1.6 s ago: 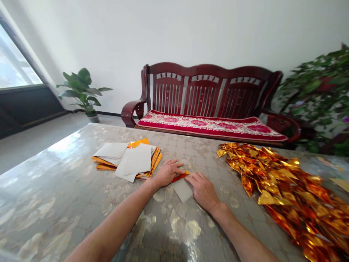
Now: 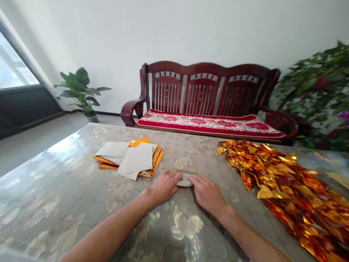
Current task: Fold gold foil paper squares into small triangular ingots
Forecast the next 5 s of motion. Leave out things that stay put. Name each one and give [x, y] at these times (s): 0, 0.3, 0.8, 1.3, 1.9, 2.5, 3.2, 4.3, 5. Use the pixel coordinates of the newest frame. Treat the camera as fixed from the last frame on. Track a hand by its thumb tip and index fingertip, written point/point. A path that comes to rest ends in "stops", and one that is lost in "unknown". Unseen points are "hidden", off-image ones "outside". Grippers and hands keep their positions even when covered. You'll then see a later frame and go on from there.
left hand: [176, 186]/[182, 181] [181, 181]/[182, 183] [180, 177]/[179, 179] [180, 175]/[176, 177] [175, 172]/[173, 176] [174, 172]/[172, 176] [175, 173]/[175, 174] [185, 191]/[187, 180] [182, 193]/[187, 181]
right hand: [196, 186]/[189, 180] [192, 182]/[190, 177] [194, 177]/[191, 178] [196, 175]/[194, 178] [196, 176]/[195, 178] [196, 176]/[195, 179] [196, 176]/[196, 178] [196, 175]/[197, 176] [180, 197]/[183, 178]

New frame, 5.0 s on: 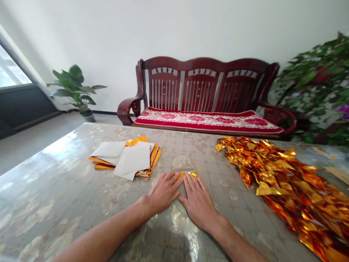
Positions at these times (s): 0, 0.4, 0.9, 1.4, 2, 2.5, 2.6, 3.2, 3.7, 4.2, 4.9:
gold foil paper square: [185, 176] [184, 177] [182, 177] [182, 174] [178, 175] [176, 175] [176, 174] [176, 174] [178, 171] stops
left hand: [181, 192]/[185, 180] [175, 192]/[180, 181] [176, 187]/[180, 182] [177, 180]/[175, 183] [173, 178]/[176, 178] [170, 177]/[175, 176] [169, 176]/[175, 175] [169, 176]/[175, 174] [167, 174]/[173, 173] stops
right hand: [179, 196]/[182, 177] [195, 191]/[193, 175] [187, 182]/[187, 184] [188, 180]/[188, 183] [182, 176]/[182, 180] [183, 174]/[183, 177] [184, 173]/[183, 176] [179, 175]/[180, 177] [181, 173]/[182, 177] stops

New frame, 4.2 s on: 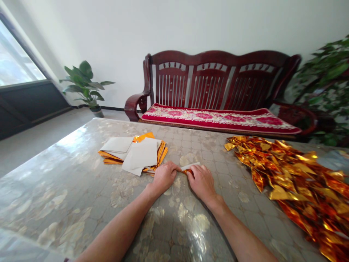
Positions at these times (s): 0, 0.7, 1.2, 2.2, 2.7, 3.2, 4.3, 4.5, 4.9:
left hand: [174, 170]/[180, 170] [174, 169]/[180, 170] [173, 170]/[179, 170] [181, 169]/[183, 170] [179, 171]/[182, 172] [182, 170]/[181, 173] stops

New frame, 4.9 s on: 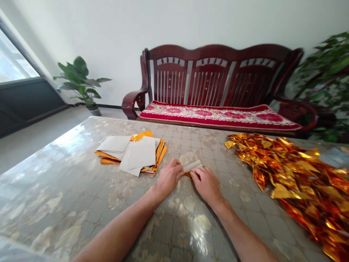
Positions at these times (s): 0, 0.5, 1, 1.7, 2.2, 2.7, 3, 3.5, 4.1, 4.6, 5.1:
gold foil paper square: [189, 169] [188, 169] [188, 169] [187, 169] [189, 168] [190, 168] [190, 169] [192, 169] [195, 179] stops
left hand: [183, 171]/[182, 175] [183, 171]/[182, 174] [182, 171]/[181, 173] [183, 172]/[180, 172] [185, 172]/[188, 170] [185, 179]/[190, 176] [184, 180]/[188, 177] [191, 185]/[195, 179] [189, 179]/[191, 177] [192, 198]/[195, 180] [189, 186]/[193, 178]
right hand: [192, 171]/[192, 176] [194, 172]/[195, 177] [194, 172]/[195, 177] [193, 171]/[195, 175] [192, 172]/[195, 173] [194, 170]/[196, 171] [195, 169]/[196, 170] [197, 173]/[191, 173] [201, 177]/[194, 180] stops

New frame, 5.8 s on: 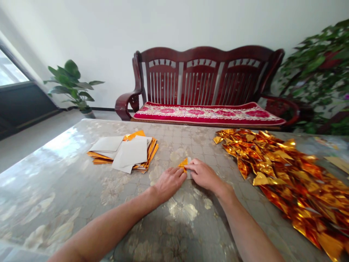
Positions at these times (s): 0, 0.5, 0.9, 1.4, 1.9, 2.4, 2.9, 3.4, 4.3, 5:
left hand: [183, 181]/[185, 178] [182, 182]/[182, 182] [183, 181]/[182, 182] [182, 181]/[183, 181] [181, 174]/[182, 175] [185, 174]/[182, 175] [186, 174]/[183, 176] [188, 174]/[186, 177] [187, 177]/[184, 180] [173, 179]/[179, 179]
right hand: [193, 172]/[183, 169] [192, 173]/[182, 169] [193, 178]/[184, 172] [190, 174]/[187, 175] [194, 178]/[188, 175] [190, 174]/[185, 173] [190, 171]/[185, 170] stops

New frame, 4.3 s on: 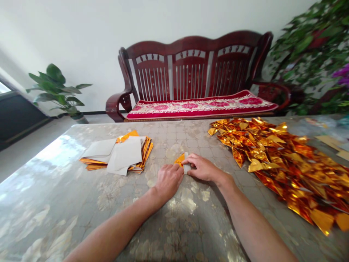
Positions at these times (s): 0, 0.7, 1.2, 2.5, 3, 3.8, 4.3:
gold foil paper square: [183, 162] [181, 165] [182, 164] [182, 166] [179, 165] [180, 172] [180, 173]
left hand: [183, 173]/[181, 175] [170, 176]/[176, 175] [175, 169]/[182, 166] [180, 173]/[184, 174] [174, 173]/[177, 173] [182, 177]/[178, 172] [178, 177]/[179, 170]
right hand: [190, 171]/[181, 165] [191, 172]/[180, 163] [191, 168]/[180, 164] [188, 165]/[179, 165] [191, 161]/[188, 156] [185, 164]/[185, 165] [185, 165]/[185, 168]

